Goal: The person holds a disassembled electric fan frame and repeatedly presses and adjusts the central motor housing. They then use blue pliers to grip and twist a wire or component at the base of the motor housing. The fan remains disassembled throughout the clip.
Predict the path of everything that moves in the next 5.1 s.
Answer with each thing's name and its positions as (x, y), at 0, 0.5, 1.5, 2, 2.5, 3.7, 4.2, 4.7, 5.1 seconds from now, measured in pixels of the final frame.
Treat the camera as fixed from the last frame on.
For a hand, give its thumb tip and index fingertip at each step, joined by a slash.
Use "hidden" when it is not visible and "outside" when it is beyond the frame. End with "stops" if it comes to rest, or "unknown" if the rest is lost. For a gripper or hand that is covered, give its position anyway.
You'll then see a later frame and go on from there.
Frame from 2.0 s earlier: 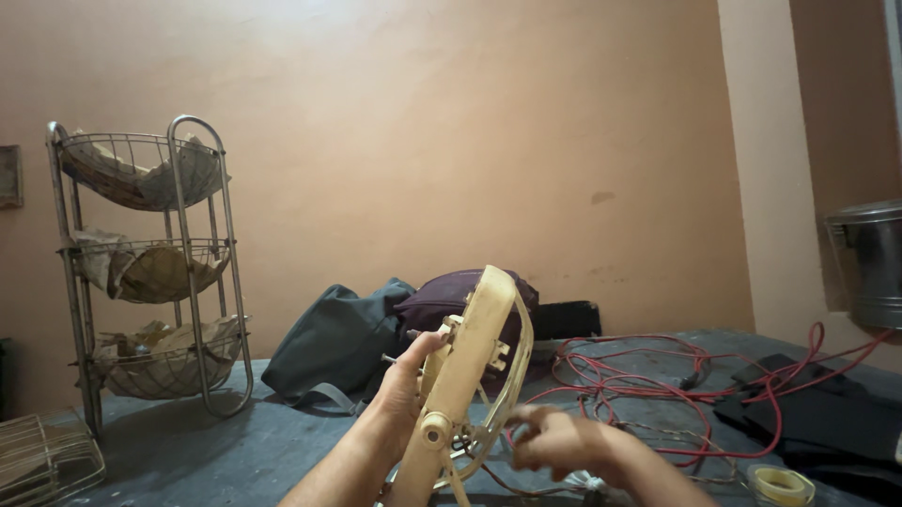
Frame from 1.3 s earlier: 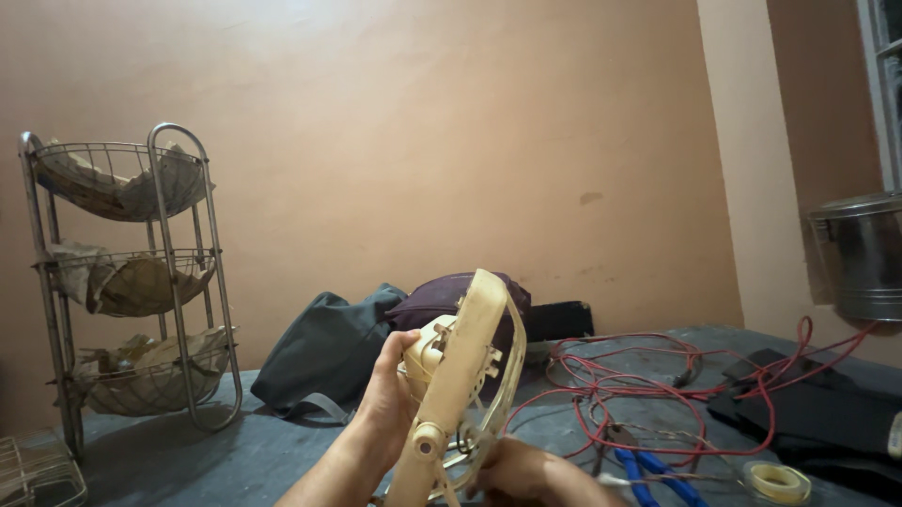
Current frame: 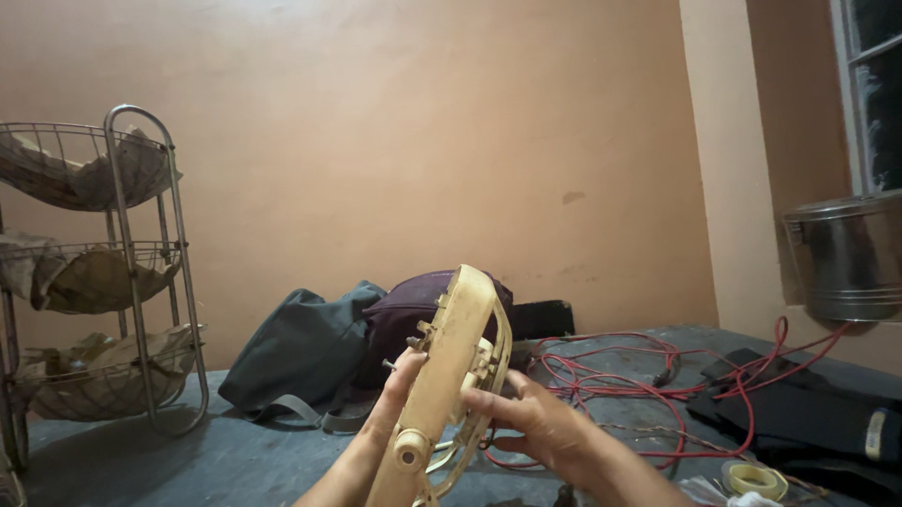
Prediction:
cream fan frame with stand: (441, 380) (445, 384) (439, 384) (446, 378) (451, 385) (467, 369) (408, 372) (419, 345) (422, 338)
cream fan motor housing: (462, 372) (437, 381) (457, 395) (436, 384) (448, 386) (484, 420) (442, 386) (424, 390) (425, 386)
left hand: (424, 438)/(421, 363) (398, 373)/(435, 378) (402, 361)/(454, 378) (390, 360)/(435, 367) (409, 357)/(446, 383) (522, 353)/(411, 261) (339, 341)/(328, 307) (309, 319)/(279, 293) (359, 356)/(357, 344)
right hand: (468, 393)/(467, 379) (476, 377)/(477, 364) (494, 366)/(464, 375) (482, 378)/(462, 374) (489, 367)/(468, 362) (492, 368)/(475, 371) (466, 378)/(455, 364) (437, 387)/(434, 369) (437, 388)/(439, 356)

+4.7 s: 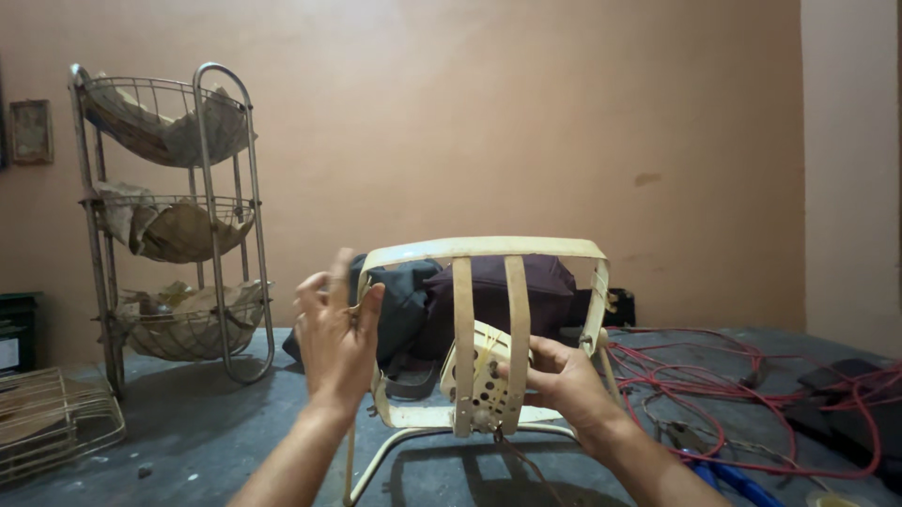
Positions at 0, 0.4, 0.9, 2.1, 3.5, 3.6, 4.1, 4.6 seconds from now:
left hand: (376, 286)/(346, 257) (425, 329)/(420, 316) (467, 332)/(477, 338) (450, 326)/(477, 342) (453, 343)/(469, 349) (452, 344)/(469, 351) (449, 345)/(469, 354) (469, 438)/(453, 348)
right hand: (502, 370)/(496, 351) (502, 370)/(502, 338) (496, 375)/(498, 336) (529, 339)/(495, 347) (509, 349)/(481, 341) (507, 350)/(479, 341) (519, 351)/(485, 344) (523, 344)/(495, 340)

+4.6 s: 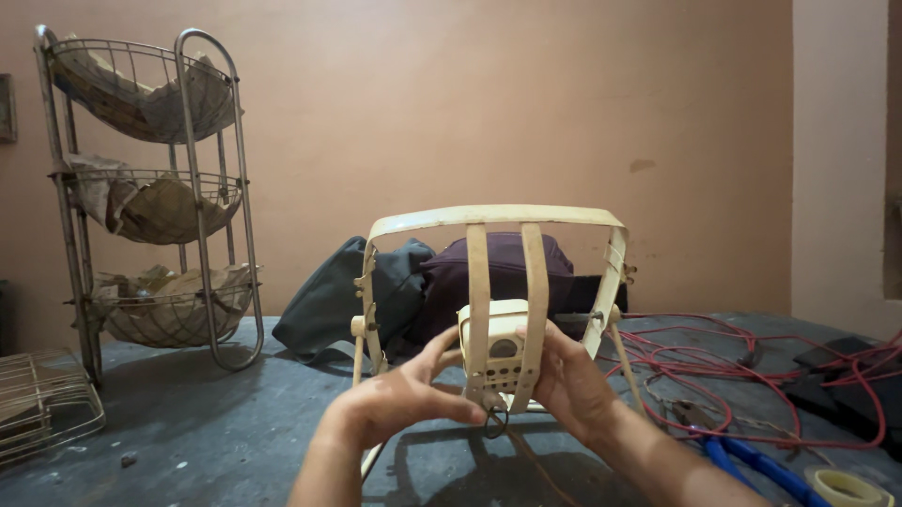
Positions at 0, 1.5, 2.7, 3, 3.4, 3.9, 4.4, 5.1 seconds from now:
left hand: (476, 419)/(455, 329) (509, 456)/(502, 459) (488, 358)/(468, 319) (491, 358)/(467, 319) (488, 355)/(467, 316) (478, 351)/(473, 315) (475, 347)/(474, 318) (478, 349)/(464, 317)
right hand: (532, 322)/(500, 320) (535, 332)/(504, 332) (521, 328)/(492, 327) (530, 318)/(496, 326) (532, 313)/(495, 323) (539, 313)/(499, 325) (534, 315)/(498, 335) (549, 309)/(498, 325)

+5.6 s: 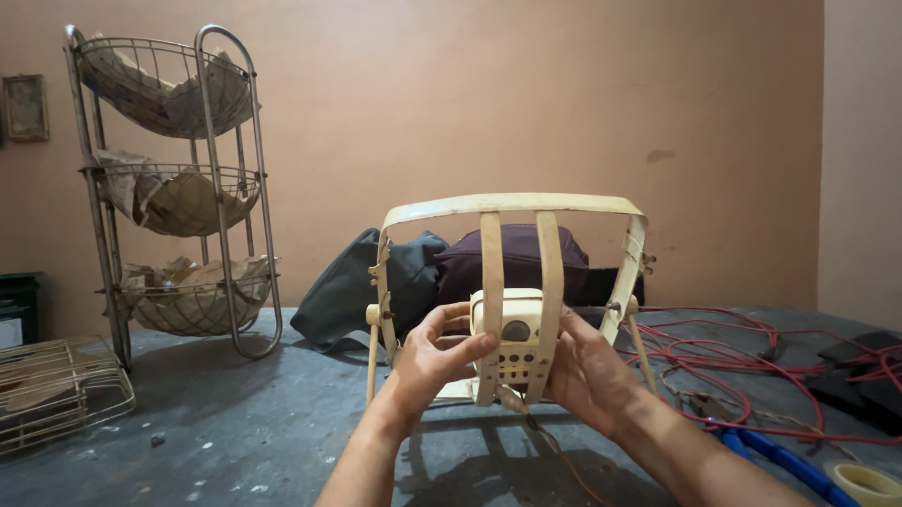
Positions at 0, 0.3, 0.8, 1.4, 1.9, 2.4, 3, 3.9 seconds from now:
right hand: (558, 293)/(505, 311) (551, 298)/(507, 312) (547, 291)/(507, 316) (556, 291)/(518, 310) (567, 290)/(536, 299) (556, 307)/(516, 326) (556, 306)/(516, 313) (553, 304)/(514, 311)

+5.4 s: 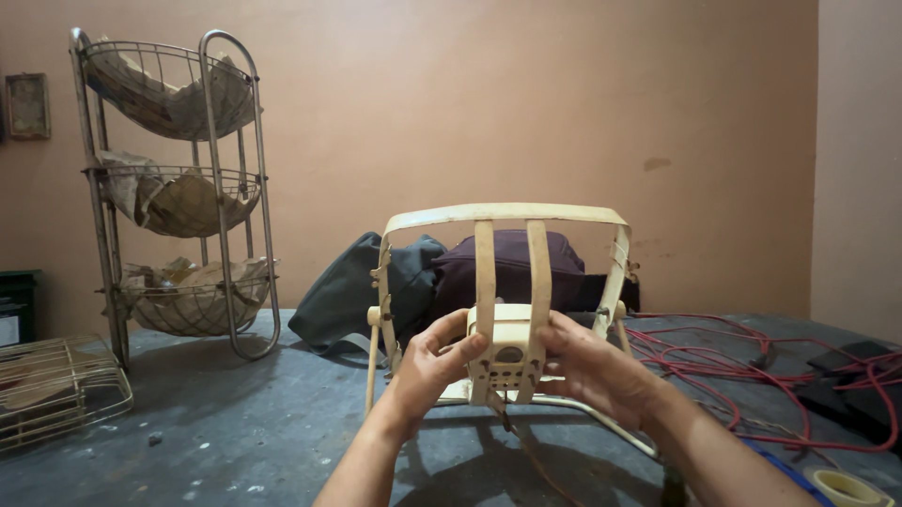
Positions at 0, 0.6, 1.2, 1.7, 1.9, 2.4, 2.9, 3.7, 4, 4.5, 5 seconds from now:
small dark screw: (155, 439) (155, 439) (155, 439) (155, 439) (155, 439) (155, 439) (155, 439) hidden hidden hidden (419, 475)
left hand: (482, 337)/(481, 314) (471, 325)/(476, 312) (436, 306)/(459, 310) (450, 297)/(476, 315) (447, 299)/(460, 316) (331, 383)/(335, 376) (128, 432)/(146, 420) (148, 446)/(156, 446) (184, 435)/(201, 428) (427, 467)/(438, 466) (417, 451)/(436, 447)
right hand: (545, 325)/(513, 316) (527, 332)/(524, 323) (528, 325)/(524, 309) (524, 309)/(550, 302) (513, 338)/(558, 320) (306, 468)/(312, 441) (239, 471)/(226, 467) (216, 470)/(212, 462) (246, 470)/(245, 456) (465, 470)/(455, 470) (467, 460)/(454, 459)

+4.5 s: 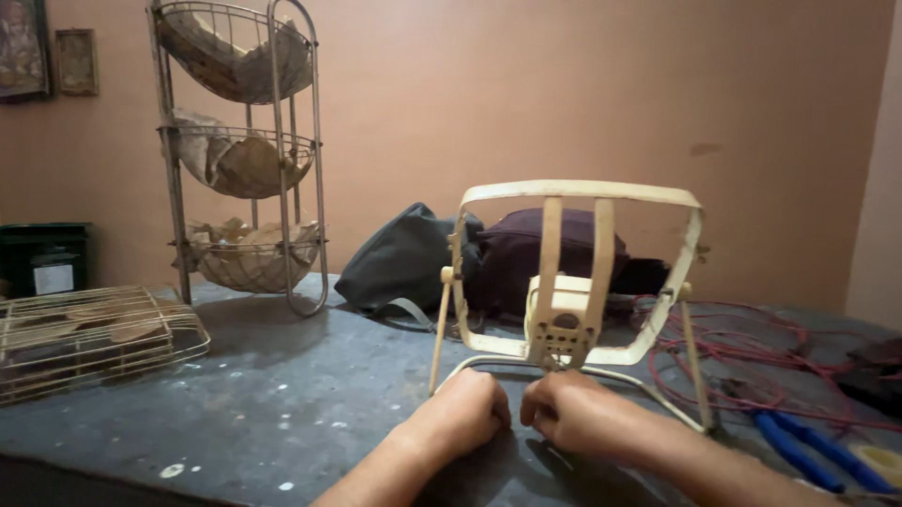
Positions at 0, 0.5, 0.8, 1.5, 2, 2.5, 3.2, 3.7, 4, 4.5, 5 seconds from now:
left hand: (497, 419)/(506, 419) (481, 406)/(498, 404) (470, 392)/(482, 382) (483, 393)/(477, 378) (515, 352)/(514, 309) (522, 367)/(526, 303) (523, 356)/(525, 306) (519, 355)/(523, 304) (522, 359)/(526, 305) stops
right hand: (537, 422)/(525, 422) (535, 415)/(521, 414) (522, 421)/(505, 415) (529, 425)/(531, 413) (569, 369)/(575, 363) (546, 339)/(545, 325) (550, 346)/(544, 332) (551, 345)/(548, 328) (545, 348)/(548, 335) (542, 345)/(552, 339) (547, 351)/(543, 334)

